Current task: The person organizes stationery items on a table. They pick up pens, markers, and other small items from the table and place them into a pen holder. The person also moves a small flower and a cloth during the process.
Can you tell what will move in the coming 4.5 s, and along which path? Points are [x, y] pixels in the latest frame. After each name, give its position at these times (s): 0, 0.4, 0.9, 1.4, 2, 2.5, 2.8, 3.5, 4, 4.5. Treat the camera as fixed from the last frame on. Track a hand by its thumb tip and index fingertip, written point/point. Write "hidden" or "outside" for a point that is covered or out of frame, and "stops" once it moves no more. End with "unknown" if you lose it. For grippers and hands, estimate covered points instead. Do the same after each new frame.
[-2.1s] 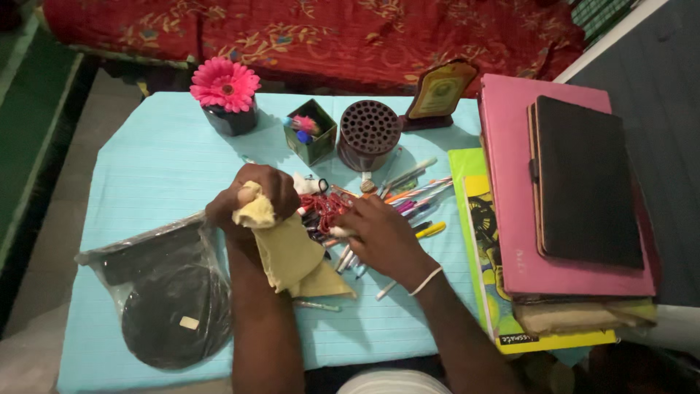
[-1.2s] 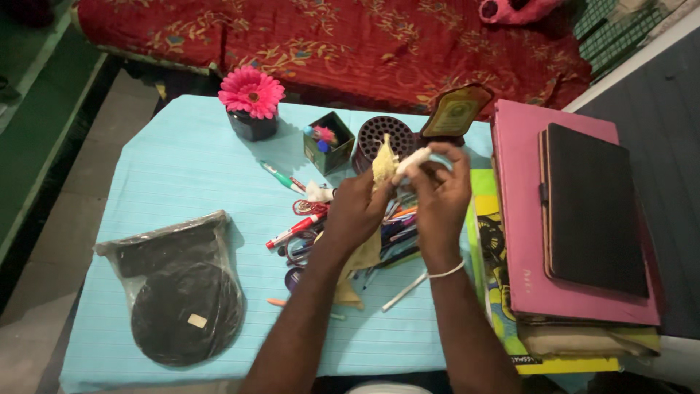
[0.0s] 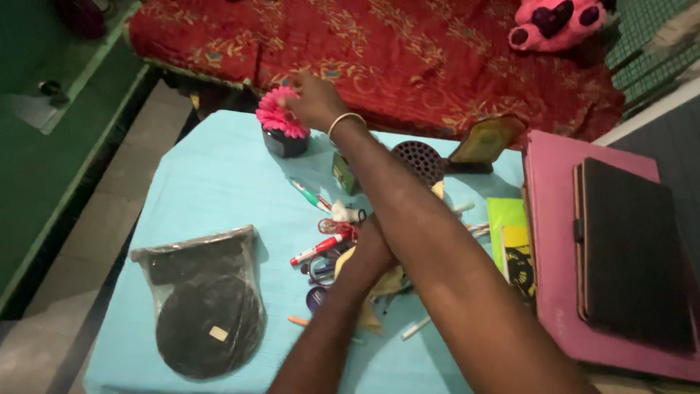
yellow cloth: [385, 281] [382, 277] [383, 276] [382, 275] [380, 280] [378, 280] [385, 276] [367, 275] [358, 267] [356, 268]
pink flower: [282, 112] [273, 72] [245, 103] [275, 111] [250, 168] [255, 191] [331, 155] [350, 224] stops
black cup: [285, 139] [285, 139] [285, 139] [287, 138] [258, 178] [277, 196] stops
left hand: [419, 234]/[413, 207] [417, 234]/[414, 212] [421, 231]/[415, 204] [421, 228]/[417, 203] [423, 226]/[414, 197] [425, 226]/[420, 201] [437, 233]/[424, 212] [378, 254]/[402, 235] [372, 218]/[387, 216] [375, 216]/[381, 225]
right hand: [279, 99]/[289, 75] [291, 72]/[296, 70] [267, 99]/[270, 99] [283, 123]/[283, 126] [271, 162]/[269, 154] [275, 171]/[274, 165] [359, 143]/[359, 138] [397, 189]/[391, 180] [443, 254]/[441, 245] [410, 231]/[411, 217]

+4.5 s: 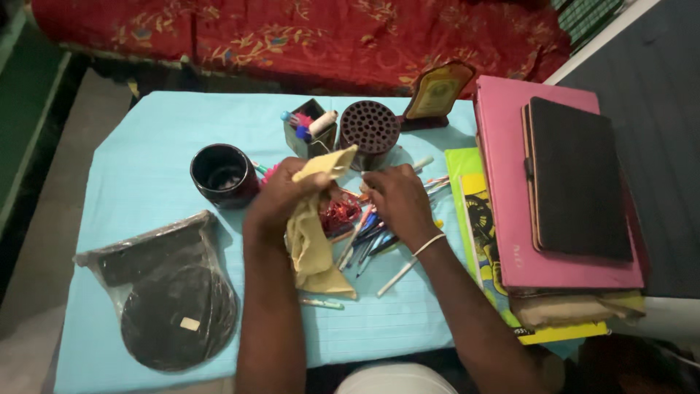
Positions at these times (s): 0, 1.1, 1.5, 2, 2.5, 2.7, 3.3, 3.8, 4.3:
yellow cloth: [311, 232] [290, 230] [302, 202] [423, 193] [435, 236] [432, 240] [435, 255] stops
purple-blue pen: hidden hidden hidden hidden [407, 202] [403, 204] [382, 193] [390, 179] [414, 109]
long red, white and blue striped pen: [419, 187] [419, 187] [419, 187] [418, 188] [418, 188] [417, 188] [396, 187] [388, 172] [378, 162]
left hand: [325, 178]/[334, 187] [300, 167]/[310, 155] [265, 148]/[295, 130] [367, 188]/[362, 183] [388, 232]/[386, 212] [384, 219]/[381, 207] [385, 203]/[377, 189] [376, 171]/[378, 167] [347, 139]/[347, 152]
right hand: [369, 191]/[368, 177] [352, 180]/[349, 170] [316, 235]/[318, 189] [445, 169]/[427, 147] [416, 253]/[419, 218] [405, 252]/[433, 220] [397, 200]/[392, 181] [401, 186]/[397, 165] [426, 97]/[426, 83]

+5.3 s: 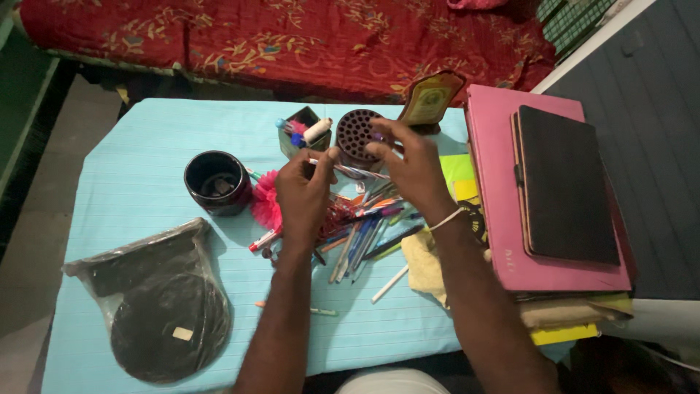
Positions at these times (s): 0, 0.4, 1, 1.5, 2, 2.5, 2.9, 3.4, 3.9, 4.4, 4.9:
long red, white and blue striped pen: [363, 172] [385, 138] [446, 83] [431, 76] [428, 75] [412, 104] [414, 111] stops
light blue pen: hidden hidden hidden hidden hidden hidden hidden [380, 197] [395, 166] [402, 130] [391, 129]
left hand: [333, 151]/[333, 166] [307, 144]/[322, 146] [337, 150]/[340, 150] [338, 152]/[341, 156] [340, 153]/[344, 158] [340, 156]/[343, 162] [360, 172]/[353, 170] [358, 173]/[353, 171] [379, 193]/[377, 183] [354, 187]/[351, 179] [360, 194]/[357, 182]
right hand: [370, 140]/[378, 116] [440, 141]/[453, 122] [431, 84]/[432, 85] [412, 80]/[418, 79] [406, 79]/[413, 77] [394, 104]/[412, 75] [408, 162]/[415, 149] [388, 198]/[381, 192] [398, 165]/[404, 138] [419, 120]/[418, 113] [407, 111]/[405, 101]

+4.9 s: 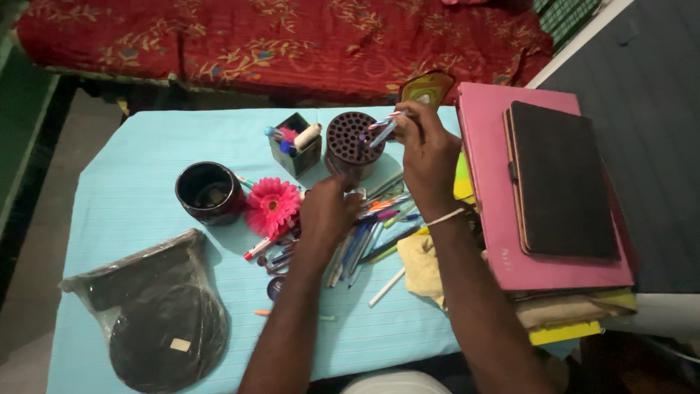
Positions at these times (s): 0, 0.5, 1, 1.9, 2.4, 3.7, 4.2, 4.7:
dark grey pen: [384, 187] [384, 187] [374, 194] [365, 184] [397, 157] [338, 124] stops
pale green pen: [389, 181] [389, 181] [394, 179] [379, 183] [400, 167] [294, 119] [306, 116] [307, 116]
left hand: [357, 199]/[354, 187] [362, 204]/[356, 194] [360, 200]/[355, 199] [352, 196]/[344, 188] [372, 185]/[377, 176] [300, 152]/[302, 141] stops
right hand: [399, 116]/[396, 105] [397, 142]/[399, 138] [387, 198]/[382, 186] [387, 187]/[383, 179] [408, 148]/[408, 144] [345, 101]/[347, 95] [351, 103]/[350, 96] [351, 113]/[349, 106]

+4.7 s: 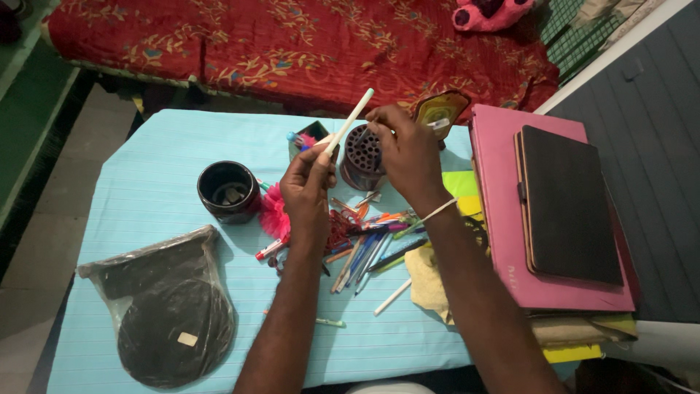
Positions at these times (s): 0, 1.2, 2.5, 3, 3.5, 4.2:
pale green pen: [350, 120] [301, 114] [334, 115] [375, 111] [344, 108] [349, 167]
left hand: [324, 156]/[327, 145] [282, 155]/[288, 149] [324, 158]/[324, 150] [313, 155]/[322, 154] [344, 163]/[350, 152] [332, 157]/[332, 149]
right hand: [374, 124]/[372, 116] [326, 126]/[328, 126] [336, 98]/[329, 98] [371, 91]/[377, 72] [350, 86]/[355, 59] [347, 163]/[328, 104]

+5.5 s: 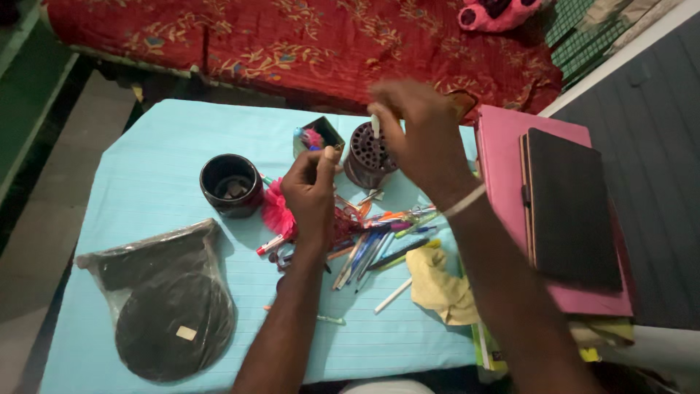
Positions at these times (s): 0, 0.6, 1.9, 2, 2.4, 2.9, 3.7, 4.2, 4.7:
long red, white and blue striped pen: [428, 131] [428, 131] [428, 131] [428, 131] [428, 131] [428, 131] [418, 101] [400, 82] [402, 86]
black pen with pink cap: [384, 228] [374, 223] [406, 160] [415, 158] [427, 152] [415, 154] [403, 154] stops
left hand: [329, 152]/[336, 157] [337, 154]/[342, 158] [356, 159]/[360, 160] [367, 166]/[370, 164] [364, 166]/[365, 161] [365, 165]/[367, 163] [366, 168]/[366, 166] [382, 176]/[375, 162] [380, 179]/[375, 168]
right hand: [378, 111]/[378, 96] [386, 230]/[384, 220] [442, 163]/[441, 150] [451, 155]/[452, 140] [451, 141]/[467, 135] [438, 141]/[446, 137] [422, 86]/[433, 92] [404, 72]/[406, 72] [415, 116]/[422, 97]

